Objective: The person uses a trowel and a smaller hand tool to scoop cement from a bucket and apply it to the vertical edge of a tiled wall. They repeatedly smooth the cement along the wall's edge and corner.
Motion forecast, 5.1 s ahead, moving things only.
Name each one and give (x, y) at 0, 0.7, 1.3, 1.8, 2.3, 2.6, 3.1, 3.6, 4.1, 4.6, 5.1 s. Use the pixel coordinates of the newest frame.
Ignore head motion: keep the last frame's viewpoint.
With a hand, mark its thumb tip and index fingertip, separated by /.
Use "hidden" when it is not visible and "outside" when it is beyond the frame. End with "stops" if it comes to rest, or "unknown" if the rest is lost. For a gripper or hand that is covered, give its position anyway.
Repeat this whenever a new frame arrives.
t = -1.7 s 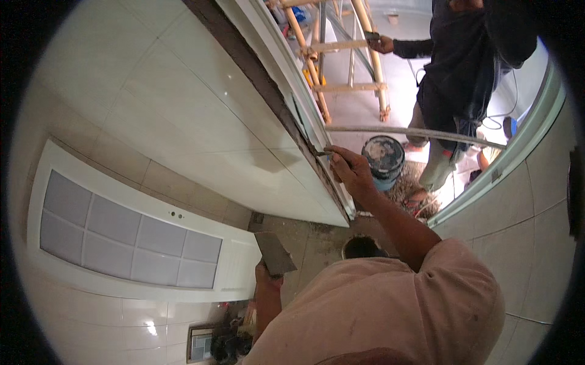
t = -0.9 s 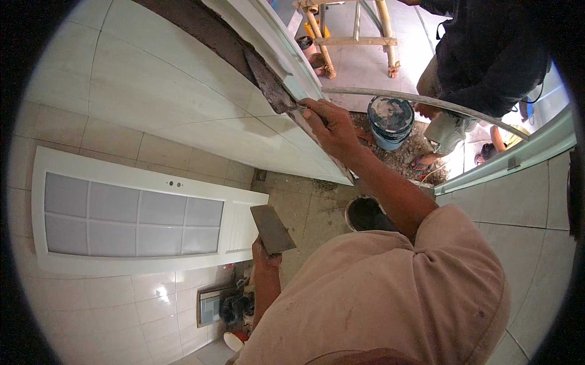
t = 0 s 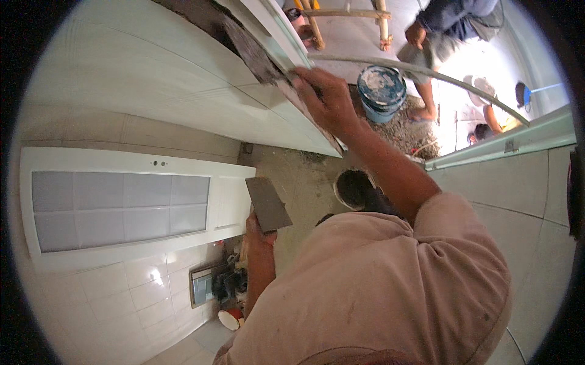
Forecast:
pointed trowel with wooden handle: (262, 67) (356, 192) (365, 189) (366, 191) (358, 189) (355, 190) (351, 194) (329, 181) (293, 196) (300, 205) (316, 188)
rectangular plastering float: (268, 203) (312, 214) (333, 194) (338, 193) (337, 194) (337, 195) (334, 194) (295, 175) (278, 192) (261, 176) (284, 171)
left hand: (256, 207)/(265, 198) (304, 213)/(313, 211) (327, 190)/(334, 190) (332, 189)/(338, 190) (331, 190)/(337, 189) (331, 192)/(336, 191) (325, 191)/(333, 190) (278, 174)/(293, 169) (263, 191)/(275, 188) (245, 177)/(257, 170) (266, 170)/(279, 161)
right hand: (299, 83)/(294, 72) (366, 203)/(371, 200) (365, 193)/(370, 194) (370, 196)/(371, 193) (358, 191)/(359, 195) (359, 191)/(358, 197) (365, 212)/(364, 213) (336, 209)/(336, 200) (329, 219)/(319, 215) (342, 209)/(339, 201) (350, 178)/(352, 178)

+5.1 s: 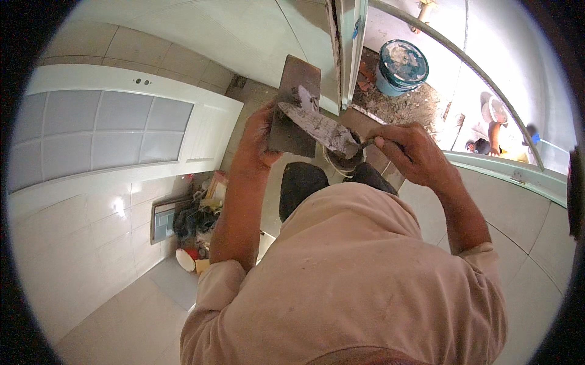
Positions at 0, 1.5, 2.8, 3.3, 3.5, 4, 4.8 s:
pointed trowel with wooden handle: (334, 137) (323, 30) (322, 22) (329, 23) (329, 15) (316, 1) (323, 20)
rectangular plastering float: (296, 107) (234, 130) (218, 137) (215, 127) stops
left hand: (276, 99)/(294, 94) (215, 137)/(229, 127) (199, 147)/(211, 136) (197, 137)/(210, 129) (194, 138)/(208, 130) (194, 143)/(207, 132) (192, 136)/(206, 127)
right hand: (380, 140)/(376, 139) (351, 61)/(346, 54) (354, 47)/(341, 42) (362, 51)/(347, 48) (358, 40)/(341, 42) (347, 29)/(335, 26) (346, 50)/(337, 48)

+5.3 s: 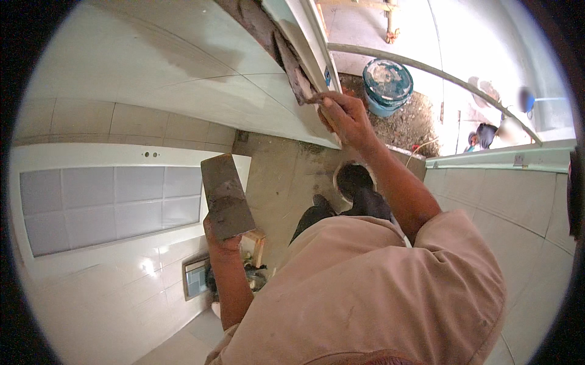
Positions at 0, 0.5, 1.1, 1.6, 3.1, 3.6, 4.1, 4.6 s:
pointed trowel with wooden handle: (297, 80) (301, 81) (294, 63) (292, 41) (292, 139) (323, 180) (327, 184) (303, 104)
rectangular plastering float: (227, 196) (233, 194) (234, 193) (236, 187) (251, 182) (280, 167) (287, 163) (274, 174)
left hand: (214, 208)/(224, 198) (225, 207)/(231, 197) (219, 203)/(226, 193) (224, 200)/(231, 189) (236, 190)/(248, 178) (263, 166)/(278, 161) (271, 158)/(283, 145) (257, 173)/(267, 165)
right hand: (324, 101)/(313, 103) (327, 95)/(316, 99) (326, 75)/(311, 79) (331, 55)/(313, 59) (334, 143)/(322, 146) (358, 174)/(363, 175) (358, 179)/(360, 191) (357, 131)/(329, 132)

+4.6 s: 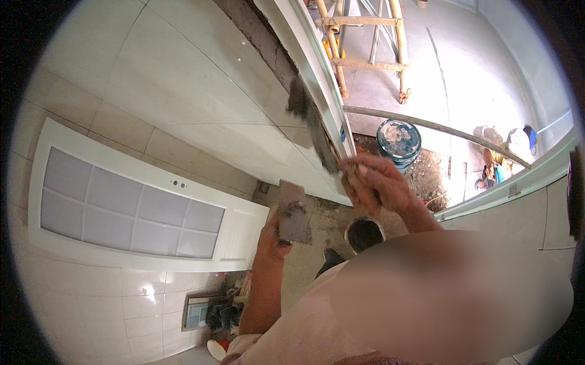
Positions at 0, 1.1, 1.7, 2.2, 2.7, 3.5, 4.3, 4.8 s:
pointed trowel with wooden handle: (323, 148) (293, 84) (291, 100) (296, 91) (276, 56) (284, 77) (287, 89) (295, 75)
rectangular plastering float: (294, 213) (265, 231) (261, 230) (259, 228) (257, 227) (257, 227) (251, 234) (252, 234)
left hand: (280, 209)/(289, 204) (250, 232)/(258, 227) (246, 233)/(254, 227) (246, 232)/(253, 224) (243, 231)/(251, 224) (245, 234)/(253, 228) (239, 240)/(246, 233) (244, 242)/(250, 234)
right hand: (360, 169)/(340, 171) (329, 110)/(317, 104) (328, 122)/(314, 118) (332, 110)/(315, 112) (312, 79)/(304, 80) (322, 102)/(309, 101) (322, 110)/(308, 109) (325, 87)/(312, 88)

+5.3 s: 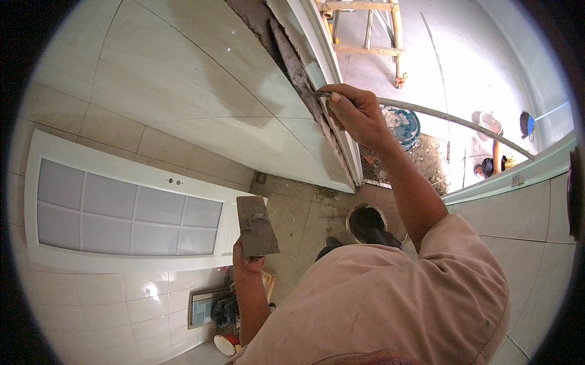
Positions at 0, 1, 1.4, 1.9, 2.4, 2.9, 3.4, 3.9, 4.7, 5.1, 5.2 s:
pointed trowel with wooden handle: (300, 78) (308, 196) (336, 214) outside (236, 15) (256, 13) outside outside outside outside outside
rectangular plastering float: (257, 226) (276, 200) (287, 186) (275, 216) (265, 232) (263, 232) (264, 225) (262, 222) (260, 226) (258, 222) (259, 221)
left hand: (243, 233)/(250, 224) (261, 202)/(269, 187) (274, 179)/(284, 174) (257, 224)/(266, 216) (251, 234)/(258, 226) (249, 235)/(255, 227) (248, 229)/(255, 222) (246, 226)/(252, 219) stops
right hand: (332, 96)/(319, 96) (341, 187)/(342, 189) (352, 210)/(359, 221) (329, 28)/(295, 31) (292, 50)/(273, 48) (308, 41)/(287, 41) (304, 10)/(279, 18) outside outside outside outside

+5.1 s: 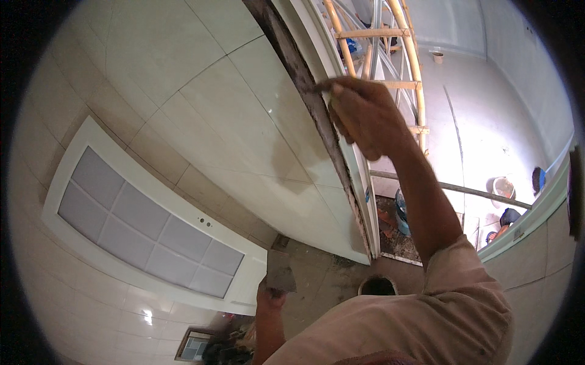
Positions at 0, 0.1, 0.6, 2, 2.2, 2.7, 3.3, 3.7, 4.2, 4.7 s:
pointed trowel with wooden handle: (300, 71) (296, 57) (310, 88) (322, 154) (318, 112) (319, 104) (332, 134) (334, 162) (337, 178) (335, 233)
rectangular plastering float: (280, 272) (281, 271) (277, 274) (275, 278) (277, 275) (280, 270) (279, 272) (277, 276) (279, 278) (298, 272)
left hand: (265, 275)/(272, 271) (266, 274)/(272, 270) (265, 277)/(270, 271) (261, 280)/(268, 275) (262, 277)/(269, 273) (265, 271)/(272, 266) (264, 275)/(272, 268) (263, 278)/(270, 272) (265, 281)/(272, 275) (287, 284)/(293, 278)
right hand: (335, 89)/(319, 92) (333, 72)/(318, 77) (344, 106)/(330, 106) (356, 163)/(339, 163) (349, 132)/(334, 130) (349, 123)/(335, 122) (360, 153)/(346, 153) (360, 185)/(347, 181) (359, 197)/(348, 192) (362, 240)/(353, 238)

